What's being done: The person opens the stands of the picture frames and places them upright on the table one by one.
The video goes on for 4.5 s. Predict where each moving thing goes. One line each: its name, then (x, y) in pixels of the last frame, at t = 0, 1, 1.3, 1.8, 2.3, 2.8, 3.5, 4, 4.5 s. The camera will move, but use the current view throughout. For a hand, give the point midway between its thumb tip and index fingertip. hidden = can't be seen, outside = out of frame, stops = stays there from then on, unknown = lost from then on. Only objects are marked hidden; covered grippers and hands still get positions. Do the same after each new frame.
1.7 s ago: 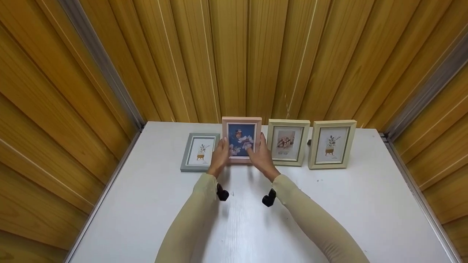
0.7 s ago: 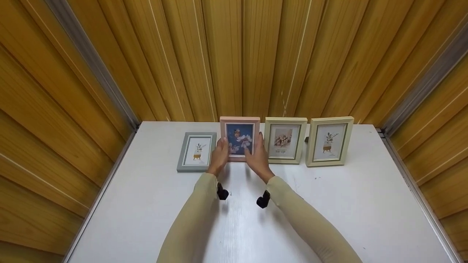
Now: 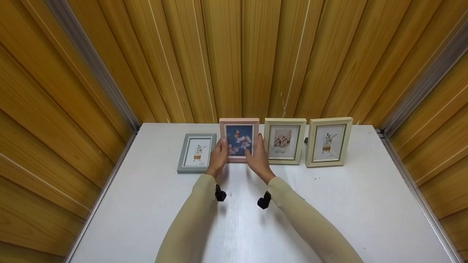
blue-gray picture frame: (197, 153) (197, 153) (197, 153) (197, 153) (197, 153) (197, 153) (198, 153) (199, 162) (199, 170)
left hand: (228, 140) (208, 147) (202, 151) (195, 151) (187, 151) (187, 154) (189, 157) (186, 166) (189, 177)
right hand: (257, 143) (244, 146) (233, 149) (219, 151) (208, 151) (207, 155) (209, 158) (214, 160) (218, 170)

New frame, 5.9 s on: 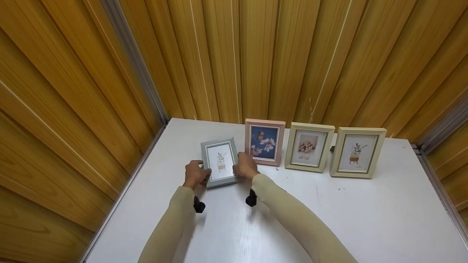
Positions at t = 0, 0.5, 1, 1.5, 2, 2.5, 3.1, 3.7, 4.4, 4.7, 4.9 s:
blue-gray picture frame: (220, 162) (219, 150) (219, 143) (219, 144) (219, 146) (218, 146) (218, 149) (217, 145) (217, 138) (218, 135) (219, 134)
left hand: (211, 169) (207, 157) (208, 153) (208, 154) (211, 158) (215, 162) (217, 165) (215, 160) (218, 152) (222, 151) (224, 150)
right hand: (240, 165) (239, 151) (238, 144) (239, 144) (237, 144) (234, 144) (234, 146) (235, 142) (223, 128) (217, 127) (217, 127)

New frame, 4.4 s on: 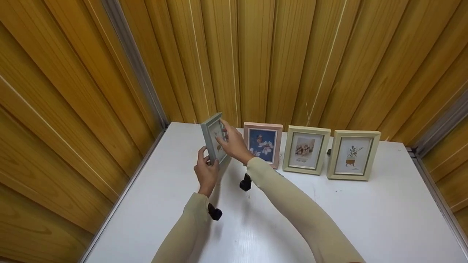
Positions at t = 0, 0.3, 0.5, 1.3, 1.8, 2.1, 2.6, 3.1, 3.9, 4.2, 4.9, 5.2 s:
blue-gray picture frame: (216, 141) (217, 138) (218, 137) (221, 135) (229, 139) (230, 139) (230, 138) (231, 139) (228, 139) (226, 137) stops
left hand: (217, 154) (221, 154) (223, 152) (228, 151) (235, 156) (238, 158) (233, 159) (222, 157) (227, 150) (234, 149) (234, 156) (233, 156)
right hand: (222, 131) (217, 130) (217, 130) (222, 128) (233, 125) (235, 125) (236, 125) (237, 125) (233, 124) (229, 125) (227, 128) (226, 128)

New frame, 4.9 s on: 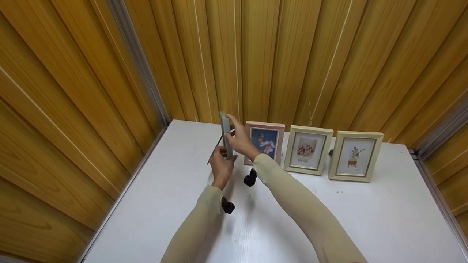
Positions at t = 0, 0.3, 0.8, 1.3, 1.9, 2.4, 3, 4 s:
left hand: (236, 155) (234, 155) (225, 154) (213, 155) (212, 156) (209, 149) (209, 137) (211, 140)
right hand: (229, 127) (228, 127) (235, 131) (240, 136) (240, 139) (240, 138) (240, 140) (239, 144)

